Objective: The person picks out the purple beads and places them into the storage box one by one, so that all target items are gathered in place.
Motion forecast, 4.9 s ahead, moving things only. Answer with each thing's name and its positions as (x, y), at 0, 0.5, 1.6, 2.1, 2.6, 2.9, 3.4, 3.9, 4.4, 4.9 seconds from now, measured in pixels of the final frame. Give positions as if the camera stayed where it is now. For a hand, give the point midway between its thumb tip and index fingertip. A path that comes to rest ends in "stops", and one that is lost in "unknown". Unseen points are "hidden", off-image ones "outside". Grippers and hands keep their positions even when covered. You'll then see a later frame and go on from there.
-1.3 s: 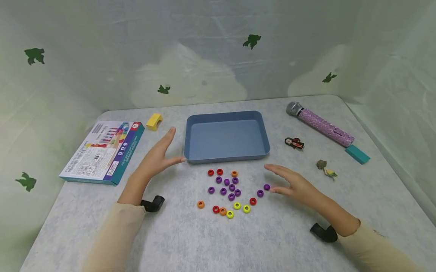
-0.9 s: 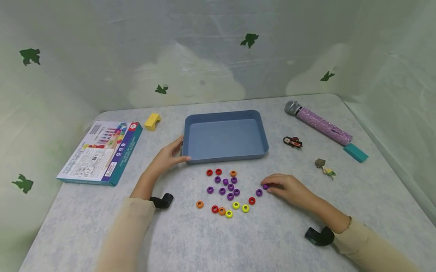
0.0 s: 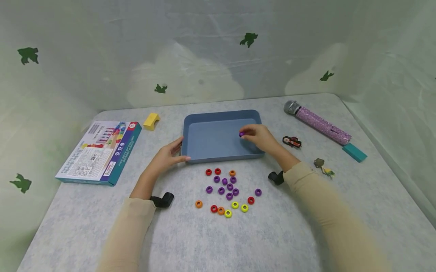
purple bead: (258, 192) (258, 192) (259, 193) (250, 148) (240, 146) stops
purple bead: (233, 180) (233, 180) (233, 180) (233, 180) (233, 180) (233, 180) (233, 180) (233, 180) (235, 158) (235, 139)
right hand: (234, 135) (231, 139) (250, 195) (243, 150) (232, 146) (231, 146) (229, 166) (225, 180) (227, 159) (228, 138)

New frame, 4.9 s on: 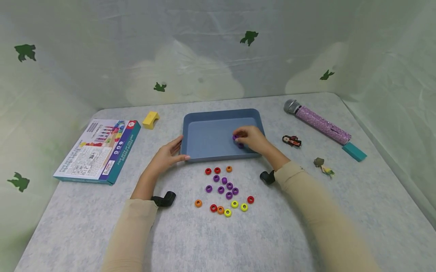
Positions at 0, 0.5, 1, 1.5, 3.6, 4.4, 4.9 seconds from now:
purple bead: (235, 191) (235, 191) (235, 191) (235, 193) (237, 146) stops
purple bead: (224, 181) (224, 181) (224, 181) (224, 181) (224, 181) (230, 152) (238, 140)
right hand: (228, 137) (227, 138) (226, 167) (228, 193) (218, 176) (223, 153) (230, 138)

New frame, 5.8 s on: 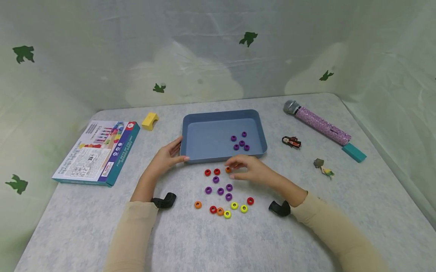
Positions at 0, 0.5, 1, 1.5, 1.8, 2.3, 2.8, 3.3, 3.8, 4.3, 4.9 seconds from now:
purple bead: (229, 187) (229, 187) (230, 148) (234, 141) stops
purple bead: (229, 196) (229, 196) (229, 196) (229, 196) (229, 196) (229, 196) (229, 196) (228, 176) (235, 136) (237, 141) (239, 140)
right hand: (221, 171) (221, 189) (222, 150) (227, 141) (226, 142) (219, 159) (221, 196) (220, 177) (228, 136) (229, 141) (216, 168)

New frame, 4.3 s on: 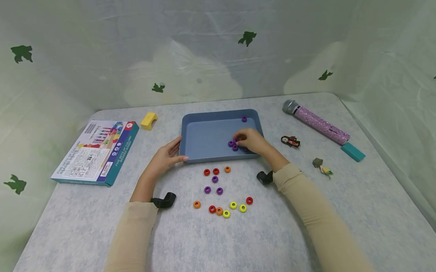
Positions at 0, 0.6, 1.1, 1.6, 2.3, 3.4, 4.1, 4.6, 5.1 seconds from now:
purple bead: (219, 190) (219, 190) (219, 192) (225, 156) (231, 140) stops
purple bead: (215, 179) (215, 179) (215, 179) (215, 179) (215, 179) (215, 179) (220, 152) (235, 143) (235, 143)
right hand: (228, 141) (215, 168) (212, 194) (218, 158) (224, 139) (207, 180) (214, 153) (228, 141) (223, 142)

